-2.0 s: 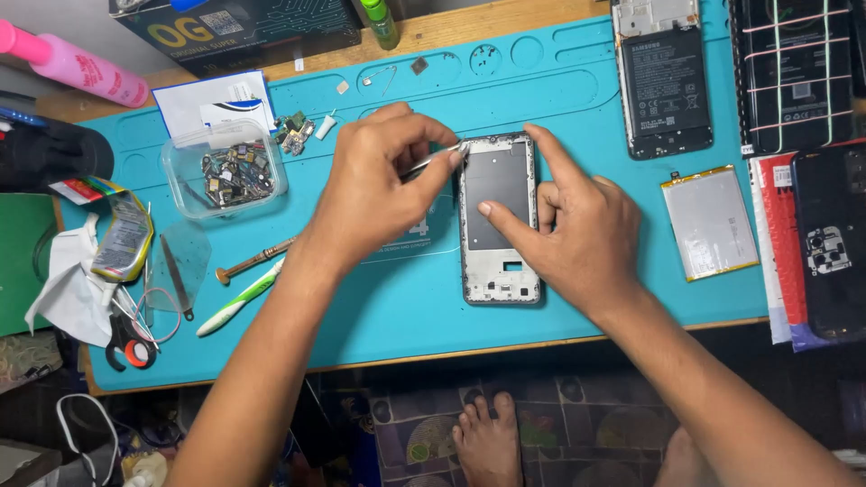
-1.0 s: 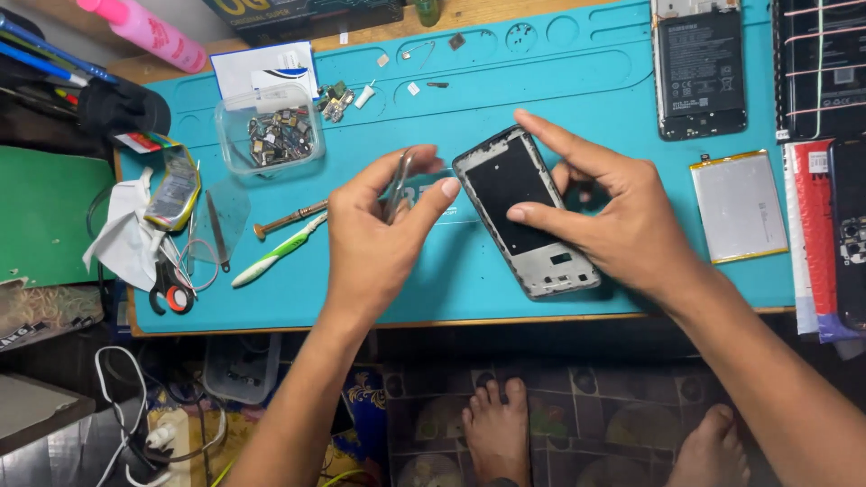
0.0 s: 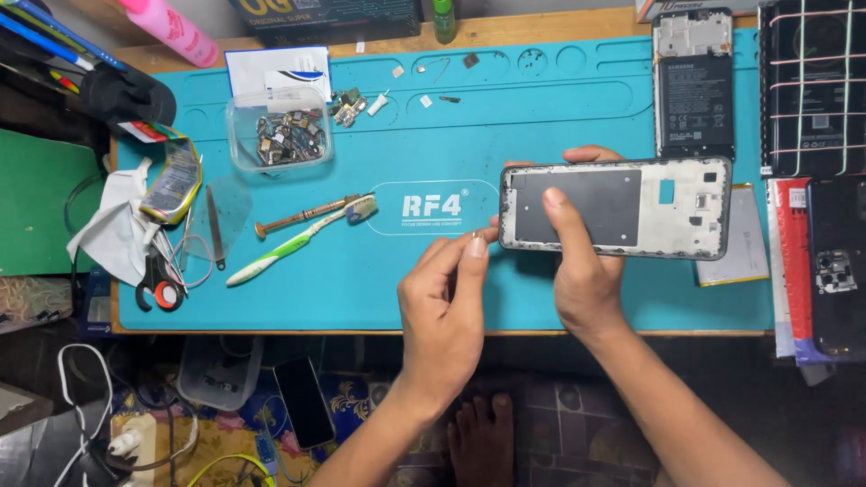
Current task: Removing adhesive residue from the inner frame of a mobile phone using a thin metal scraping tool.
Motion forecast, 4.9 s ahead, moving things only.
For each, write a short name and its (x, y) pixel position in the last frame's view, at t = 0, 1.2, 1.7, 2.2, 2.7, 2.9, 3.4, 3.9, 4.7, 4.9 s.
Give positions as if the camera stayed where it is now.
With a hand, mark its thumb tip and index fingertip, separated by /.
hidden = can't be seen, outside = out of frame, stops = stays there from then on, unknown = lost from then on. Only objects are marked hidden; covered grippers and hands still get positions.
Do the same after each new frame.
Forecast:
silver and black phone frame: (616, 208) (598, 190) (600, 189) (598, 193) (600, 197) (602, 193) (596, 183) (592, 183) (599, 190) (600, 197)
curved metal tweezers: (456, 268) (462, 256) (465, 257) (462, 257) (464, 254) (466, 253) (463, 250) (458, 250) (464, 249) (466, 247)
right hand: (551, 189)/(570, 157) (543, 165)/(569, 142) (541, 170)/(564, 147) (530, 169)/(555, 144) (542, 171)/(567, 150) (529, 167)/(555, 143) (537, 171)/(558, 147) (533, 177)/(552, 152) (534, 169)/(553, 146) (534, 170)/(558, 152)

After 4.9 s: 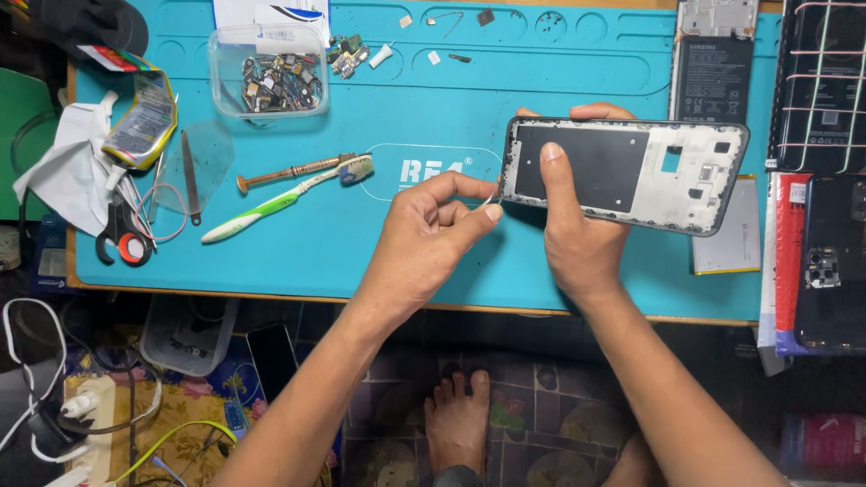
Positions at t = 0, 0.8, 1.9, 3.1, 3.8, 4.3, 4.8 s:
silver and black phone frame: (621, 172) (618, 192) (623, 175) (625, 176) (620, 172) stops
right hand: (554, 138)/(581, 120) (535, 146)/(570, 129) (565, 145)/(590, 125) (560, 140)/(588, 118) (570, 145)/(594, 125) stops

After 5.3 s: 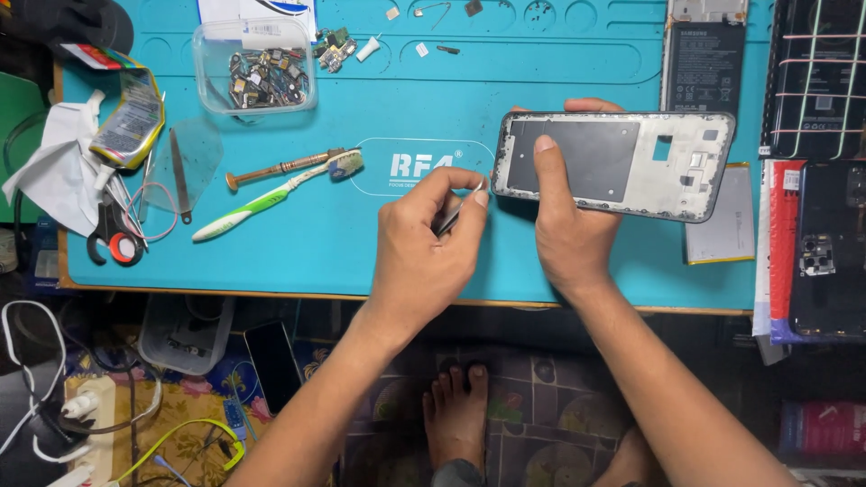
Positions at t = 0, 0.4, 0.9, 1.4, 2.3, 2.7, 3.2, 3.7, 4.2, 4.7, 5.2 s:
silver and black phone frame: (613, 164) (612, 158) (608, 158) (603, 157) (601, 158) (604, 161) (602, 155) stops
right hand: (558, 136)/(581, 112) (544, 134)/(572, 109) (543, 133)/(568, 108) (537, 142)/(566, 115) (527, 141)/(554, 113) (540, 139)/(567, 115) (537, 138)/(565, 113) (515, 146)/(541, 118) (528, 143)/(554, 117) (514, 144)/(541, 116) (535, 146)/(559, 119)

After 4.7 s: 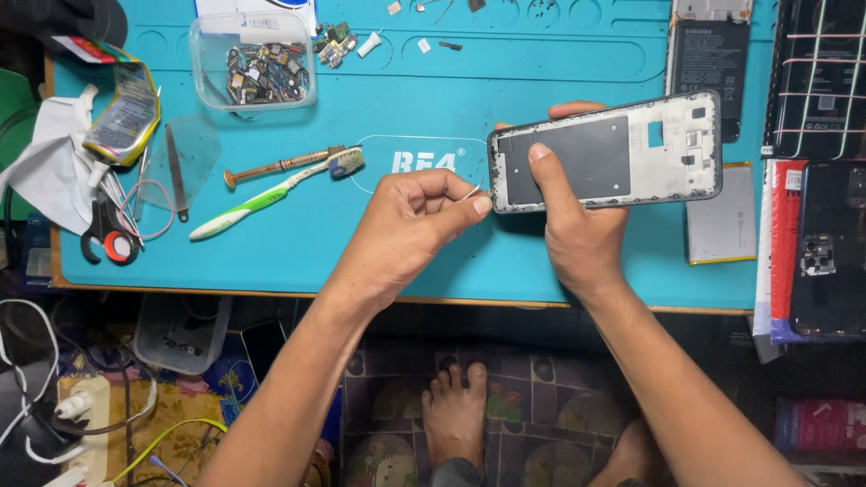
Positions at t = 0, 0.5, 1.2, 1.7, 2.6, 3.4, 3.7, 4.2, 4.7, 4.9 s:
silver and black phone frame: (605, 154) (604, 155) (600, 153) (607, 158) (612, 155) (607, 153) (608, 152) (594, 161) (511, 143) (538, 197)
curved metal tweezers: (452, 206) (449, 205) (449, 205) (453, 207) (455, 203) (456, 204) (458, 209) (436, 180) (337, 82) (428, 110)
left hand: (485, 204)/(489, 209) (482, 197)/(490, 204) (482, 198)/(488, 209) (486, 205)/(489, 204) (488, 207)/(491, 206) (488, 200)/(492, 209) (490, 207)/(491, 207) (474, 172)/(476, 182) (385, 83)/(363, 120) (480, 120)/(469, 146)
right hand: (519, 144)/(546, 115) (539, 146)/(564, 118) (518, 146)/(545, 117) (525, 142)/(554, 117) (534, 135)/(559, 109) (526, 141)/(553, 114) (526, 140)/(553, 117) (524, 179)/(569, 101) (704, 86)/(634, 140) (554, 176)/(540, 136)

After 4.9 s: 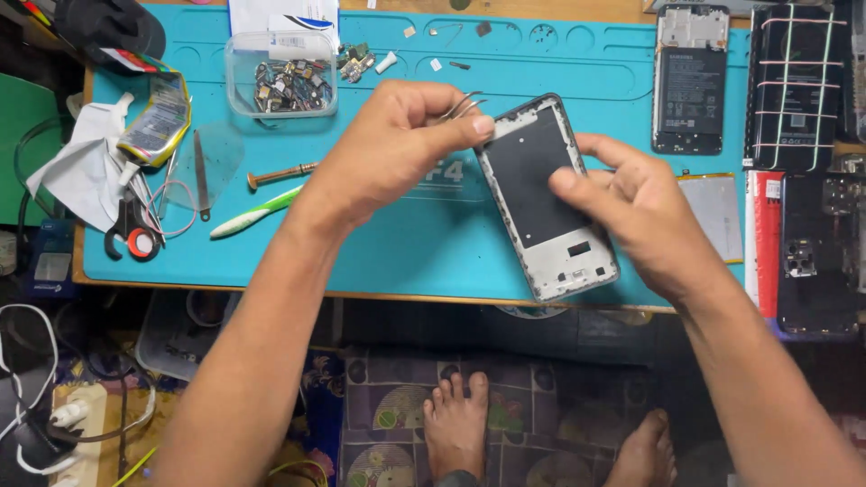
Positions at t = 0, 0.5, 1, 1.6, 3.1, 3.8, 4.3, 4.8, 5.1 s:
silver and black phone frame: (544, 196) (579, 165) (564, 173) (560, 163) stops
curved metal tweezers: (445, 115) (445, 203) (461, 242) (472, 251) (483, 239) (486, 211) (485, 202) (493, 174) (493, 171)
left hand: (492, 125)/(481, 148) (463, 192)/(471, 196) (478, 228)/(484, 237) (498, 236)/(488, 251) (503, 222)/(495, 233) (506, 196)/(497, 206) (508, 189)/(496, 203) (514, 159)/(503, 172) (514, 156)/(505, 167)
right hand: (558, 177)/(543, 144) (571, 155)/(592, 139) (560, 166)/(597, 125) (558, 155)/(613, 84) stops

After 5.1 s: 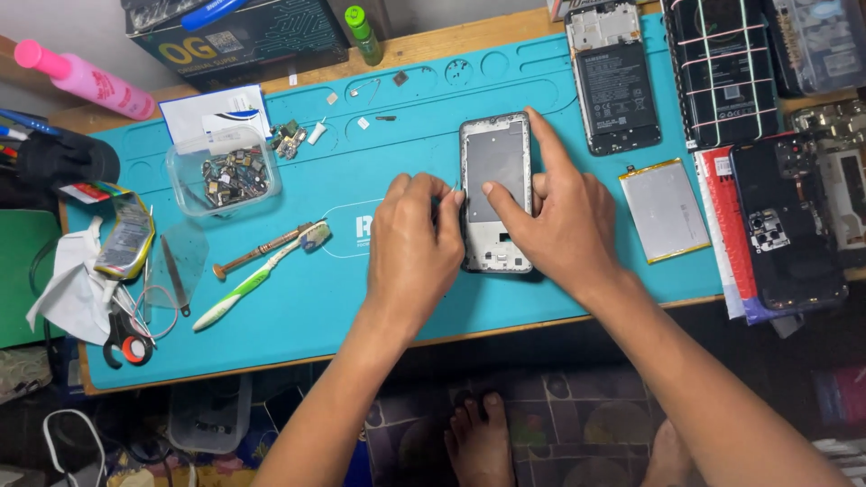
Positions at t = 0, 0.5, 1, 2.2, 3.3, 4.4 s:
curved metal tweezers: (437, 212) (436, 206) (436, 209) (431, 188) (425, 161) (421, 156)
left hand: (452, 195)/(448, 205) (452, 187)/(447, 200) (452, 188)/(446, 202) (440, 170)/(442, 178) (435, 144)/(437, 157) (438, 145)/(437, 159)

